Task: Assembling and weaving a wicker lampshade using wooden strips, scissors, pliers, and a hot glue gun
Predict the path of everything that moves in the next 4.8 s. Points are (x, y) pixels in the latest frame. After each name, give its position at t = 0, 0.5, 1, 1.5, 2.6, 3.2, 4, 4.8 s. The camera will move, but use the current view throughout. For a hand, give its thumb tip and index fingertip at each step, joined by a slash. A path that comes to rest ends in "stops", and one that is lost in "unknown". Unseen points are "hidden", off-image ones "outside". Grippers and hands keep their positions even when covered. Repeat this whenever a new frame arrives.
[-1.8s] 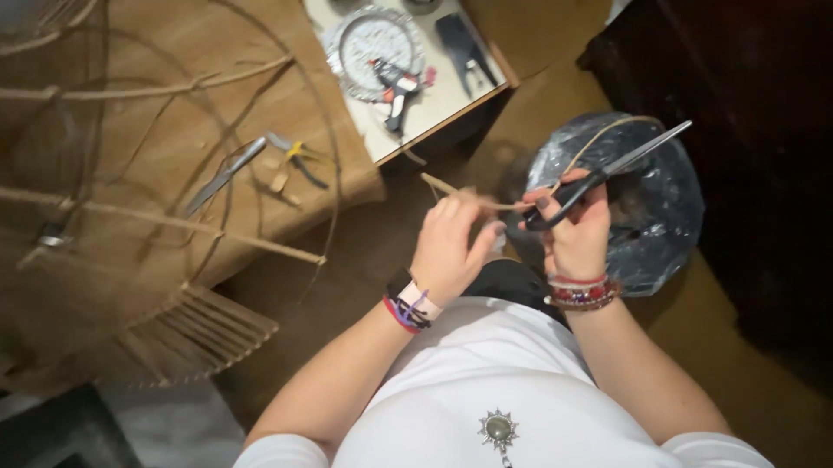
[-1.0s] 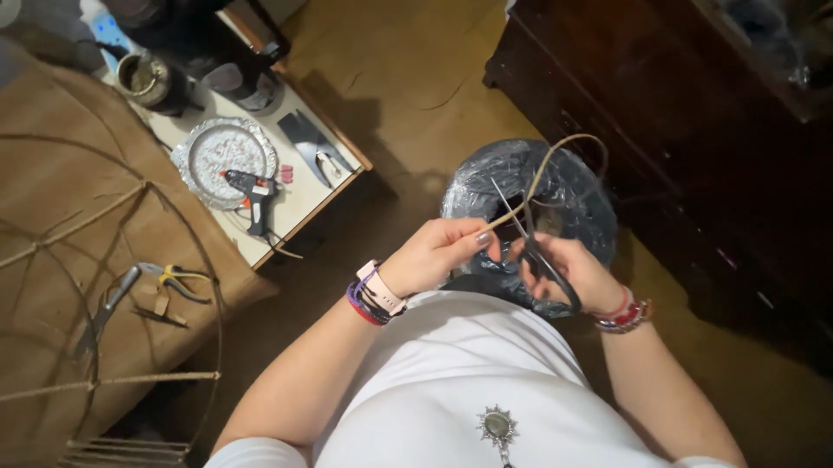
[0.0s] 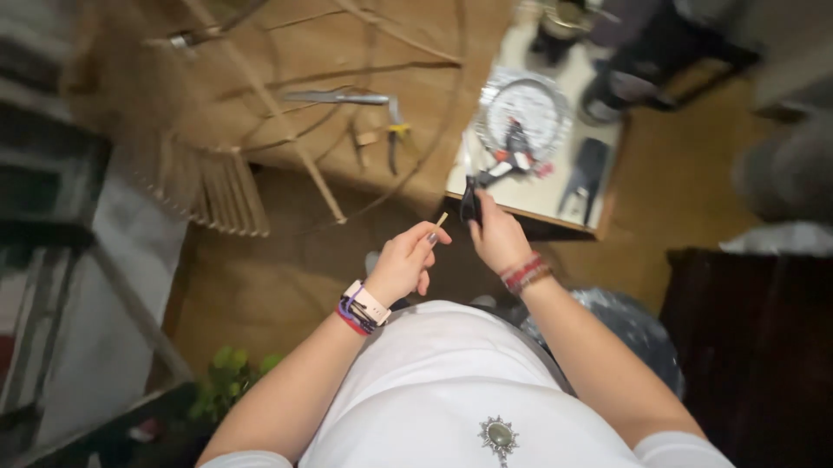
black-handled scissors: (470, 198) (391, 91) (341, 85) stops
yellow-handled pliers: (396, 129) (396, 129) (417, 130) (397, 142) (263, 135) (236, 121) (265, 89) (255, 22)
long tan wicker cord: (439, 224) (323, 169) (281, 139) (263, 133) (158, 129) (152, 115) (144, 49) outside
left hand: (429, 237)/(447, 241) (317, 183)/(336, 183) (276, 151)/(293, 153) (258, 142)/(278, 148) (160, 128)/(184, 137) (151, 126)/(169, 128) (143, 60)/(144, 17) outside
right hand: (474, 221)/(477, 193) (404, 160)/(430, 140) (428, 152)/(438, 135) (396, 187)/(396, 151) (299, 150)/(291, 128) (272, 150)/(259, 114) (293, 125)/(282, 85) (285, 48)/(282, 22)

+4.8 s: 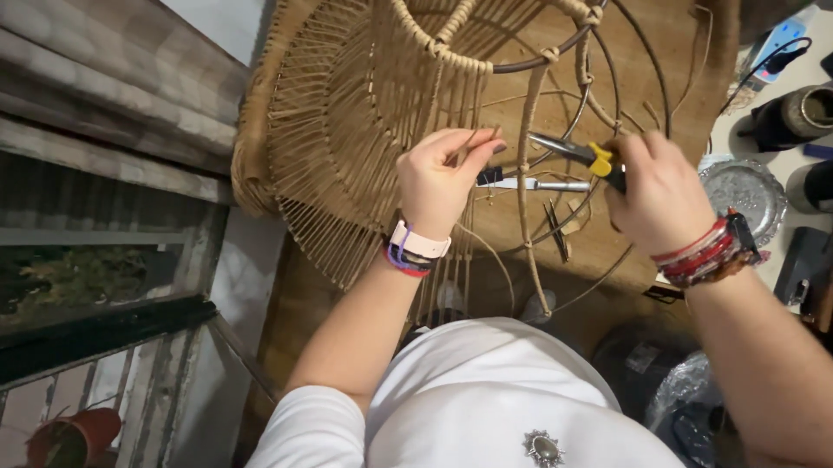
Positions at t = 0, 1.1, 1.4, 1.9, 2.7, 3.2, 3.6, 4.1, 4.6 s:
yellow-handled pliers: (595, 159) (557, 148) (555, 147) (558, 152) (624, 178) (588, 205) (600, 202) stops
long tan wicker cord: (476, 138) (463, 157) (469, 161) (471, 170) (483, 191) (608, 278) (502, 280) (472, 211) (467, 228)
left hand: (498, 143)/(490, 135) (496, 163)/(492, 161) (494, 168)/(492, 168) (495, 178)/(492, 180) (503, 208)/(497, 184) (607, 285)/(612, 279) (524, 246)/(518, 251) (507, 52)/(499, 62) (563, 117)/(558, 113)
right hand: (617, 181)/(615, 154) (597, 142)/(593, 130) (589, 151)/(586, 125) (595, 156)/(584, 127) (630, 203)/(644, 178) (581, 235)/(607, 215) (580, 236)/(575, 229) (541, 166)/(540, 151) (560, 166)/(548, 188)

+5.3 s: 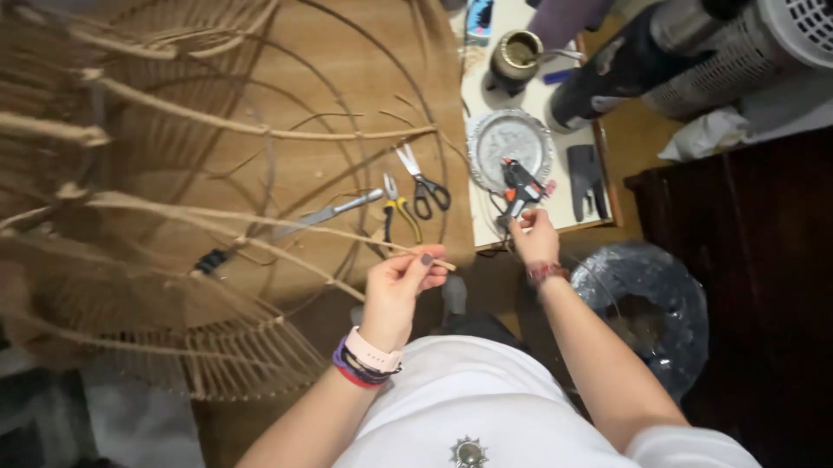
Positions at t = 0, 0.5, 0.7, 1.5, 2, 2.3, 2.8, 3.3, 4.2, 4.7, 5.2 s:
black hot glue gun: (523, 185) (530, 188) (522, 183) (563, 164) (559, 199) (556, 208) (552, 209) (550, 209) (561, 190) (561, 203) (551, 207)
tan wicker strand: (391, 246) (407, 246) (407, 232) (408, 213) (417, 214) (416, 213) (423, 213) (421, 214) (414, 215) (422, 210) (421, 207)
left hand: (427, 255)/(438, 255) (437, 248)/(449, 249) (439, 238)/(448, 234) (441, 219)/(429, 212) (448, 217)/(440, 218) (459, 215)/(453, 220) (459, 218)/(453, 224) (460, 217)/(453, 226) (450, 215)/(445, 222) (459, 209)/(453, 215) (457, 209)/(450, 217)
right hand: (510, 220)/(522, 218) (514, 207)/(533, 208) (521, 208)/(536, 193) (568, 199)/(588, 150) (560, 226)/(574, 174) (561, 224)/(575, 190) (558, 225)/(578, 197) (556, 224)/(576, 196) (553, 223)/(546, 205) (557, 229)/(541, 233) (531, 237)/(538, 241)

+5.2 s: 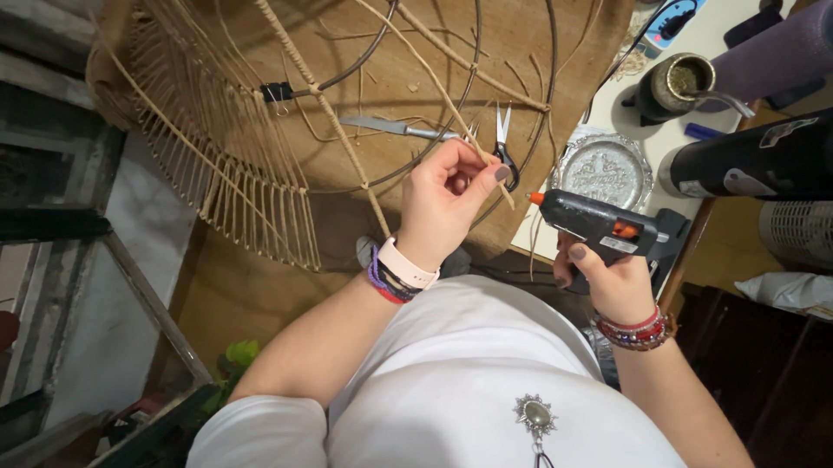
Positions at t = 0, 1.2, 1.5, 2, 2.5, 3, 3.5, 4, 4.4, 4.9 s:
black hot glue gun: (596, 224) (601, 218) (607, 217) (587, 219) (492, 198) (497, 204) (498, 204) (500, 204) (505, 199) (543, 197)
tan wicker strand: (474, 143) (457, 130) (454, 131) (455, 132) (466, 93) (456, 99) (459, 98) (461, 97) (464, 96) (473, 108)
left hand: (506, 165)/(494, 169) (471, 165)/(496, 154) (467, 171)/(492, 161) (481, 179)/(507, 171) (478, 191)/(498, 180) (492, 203)/(459, 211) (495, 205)/(463, 211) (498, 204)/(468, 208) (499, 195)/(475, 201) (533, 204)/(514, 167)
right hand: (558, 242)/(561, 251) (690, 230)/(613, 178) (694, 235)/(634, 198) (666, 256)/(602, 189) (515, 284)/(516, 198) (507, 266)/(521, 225) (511, 266)/(526, 229) (513, 262)/(528, 227) (518, 259)/(537, 211) (507, 221)/(536, 199)

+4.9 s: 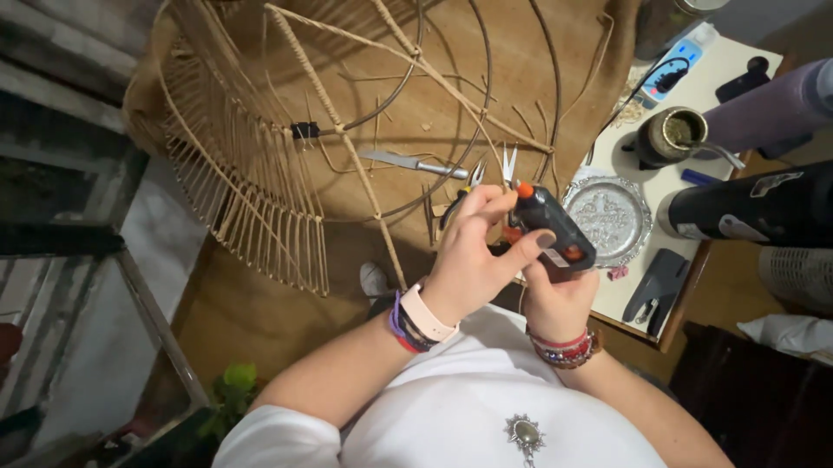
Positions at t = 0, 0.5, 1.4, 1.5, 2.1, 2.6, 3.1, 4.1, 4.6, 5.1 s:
black hot glue gun: (553, 230) (608, 196) (606, 264) (608, 268) (590, 267) (589, 267) (587, 264) (585, 253) (591, 238) (591, 233)
tan wicker strand: (491, 146) (489, 157) (493, 183) (492, 184) (492, 183) (491, 184) (490, 182) (494, 175) (465, 182) (426, 194)
left hand: (545, 236)/(527, 200) (504, 211)/(517, 197) (516, 210)/(518, 193) (517, 209)/(518, 194) (517, 207)/(514, 191) (516, 207)/(515, 193) (516, 206)/(514, 194) (520, 198)/(518, 187) (490, 203)/(488, 193) (435, 221)/(431, 190)
right hand: (518, 251)/(545, 231) (587, 220)/(594, 207) (590, 294)/(601, 259) (600, 294)/(607, 262) (588, 287)/(597, 268) (585, 284)/(595, 268) (582, 281)/(594, 264) (583, 267)/(593, 255) (598, 241)/(590, 242) (510, 244)/(504, 236)

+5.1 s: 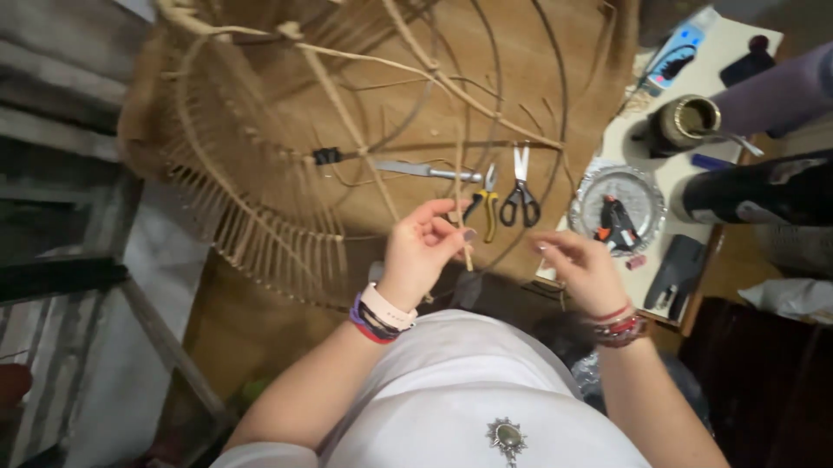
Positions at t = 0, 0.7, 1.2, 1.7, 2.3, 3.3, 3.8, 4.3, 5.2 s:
long tan wicker cord: (195, 143) (235, 80) (145, 75) (131, 92) (116, 108) (137, 137) (134, 140) (136, 139) (129, 138)
tan wicker strand: (459, 208) (388, 219) (378, 155) (375, 136) (367, 137) (336, 152) (330, 156) (329, 160) (325, 169)
left hand: (471, 234)/(464, 203) (262, 175)/(249, 156) (152, 137)/(119, 106) (288, 126)/(289, 119) (295, 105)/(287, 100) (312, 190)/(301, 163) (309, 186)/(303, 164) (313, 187)/(310, 169) (315, 187)/(316, 175)
right hand: (541, 246)/(533, 238) (378, 254)/(378, 251) (370, 190)/(370, 187) (371, 159)/(375, 156) (365, 157)/(365, 160) (336, 132)/(353, 131) (329, 133)/(345, 133) (331, 135)/(344, 135) (328, 171)/(330, 164)

